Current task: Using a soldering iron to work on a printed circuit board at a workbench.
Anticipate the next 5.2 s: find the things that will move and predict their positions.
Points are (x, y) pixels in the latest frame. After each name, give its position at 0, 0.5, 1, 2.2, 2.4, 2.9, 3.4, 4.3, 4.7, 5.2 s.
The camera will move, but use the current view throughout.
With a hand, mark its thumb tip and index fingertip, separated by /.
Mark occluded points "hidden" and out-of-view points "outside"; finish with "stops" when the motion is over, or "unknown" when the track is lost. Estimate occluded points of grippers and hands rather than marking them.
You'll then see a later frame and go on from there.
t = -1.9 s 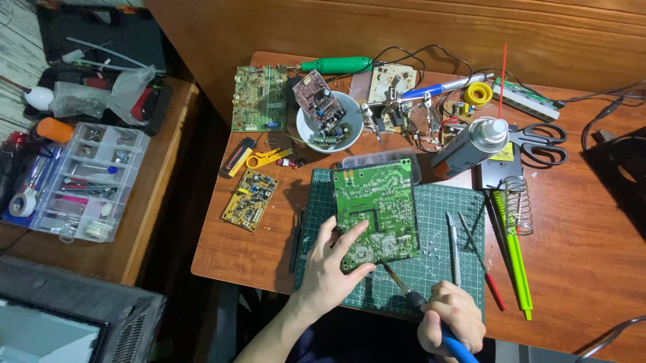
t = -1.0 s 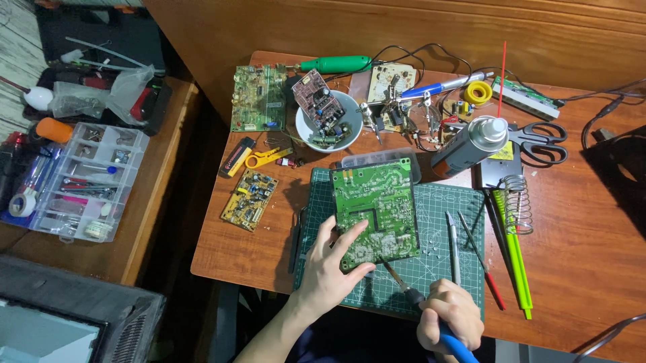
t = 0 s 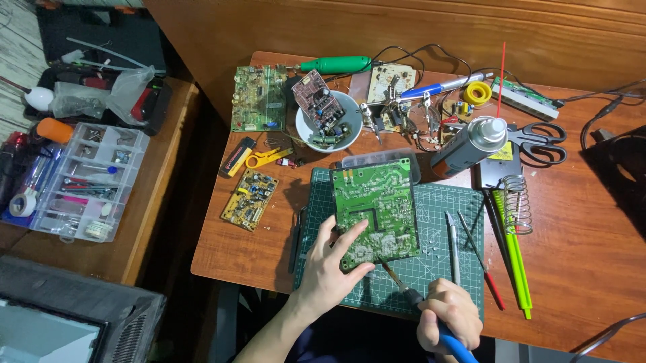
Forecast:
right hand: (428, 308)/(421, 308) (441, 296)/(434, 304) (440, 294)/(432, 303) (438, 299)/(428, 305) (440, 300)/(429, 305) (440, 300)/(429, 305) (435, 300)/(426, 304) (437, 299)/(426, 305) (440, 301)/(429, 307) (441, 303)/(431, 306)

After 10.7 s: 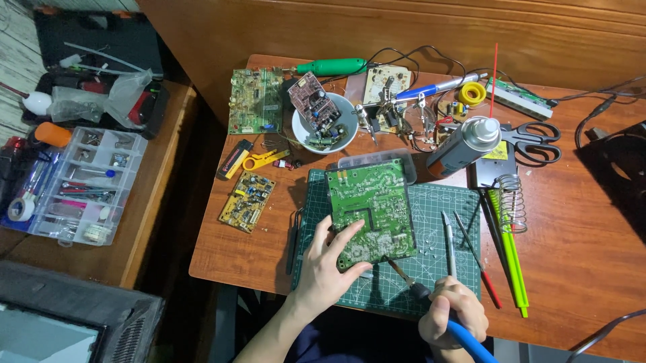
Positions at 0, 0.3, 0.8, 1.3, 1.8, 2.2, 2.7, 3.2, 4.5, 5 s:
blue-handled soldering iron: (425, 295) (424, 295) (419, 299) (419, 299) (423, 301) (425, 301) (422, 297) (440, 292) (436, 288) (436, 289)
right hand: (442, 297)/(433, 303) (438, 300)/(432, 303) (428, 303)/(423, 308) (429, 305)/(423, 309) (435, 307)/(428, 311) (436, 305)/(431, 310) (434, 301)/(427, 307) (461, 295)/(452, 299) (452, 291)/(443, 291) (453, 290)/(444, 292)

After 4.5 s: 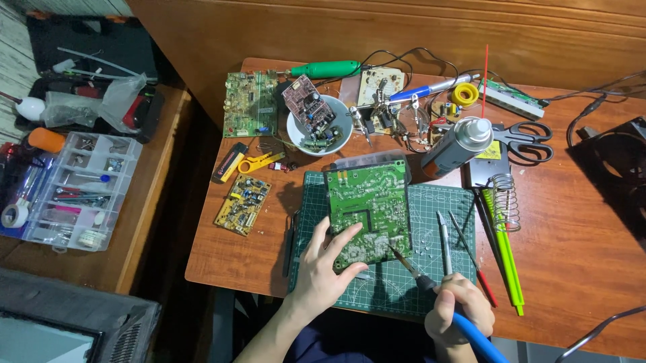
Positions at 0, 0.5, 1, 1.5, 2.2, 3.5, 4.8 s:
right hand: (446, 291)/(439, 291) (447, 290)/(439, 292) (453, 293)/(444, 293) (452, 298)/(442, 297) (452, 299)/(440, 299) (450, 298)/(440, 297) (444, 291)/(450, 298)

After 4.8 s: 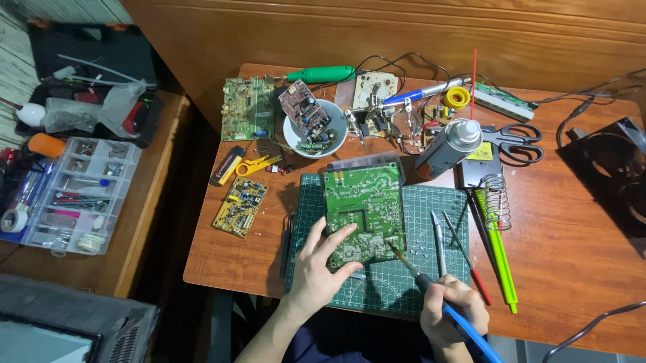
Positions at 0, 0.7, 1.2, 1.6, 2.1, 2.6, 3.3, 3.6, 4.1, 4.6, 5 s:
right hand: (437, 288)/(444, 295) (427, 286)/(434, 300) (429, 287)/(435, 295) (432, 286)/(436, 294) (430, 286)/(434, 293) (430, 287)/(434, 291) (422, 287)/(428, 289) stops

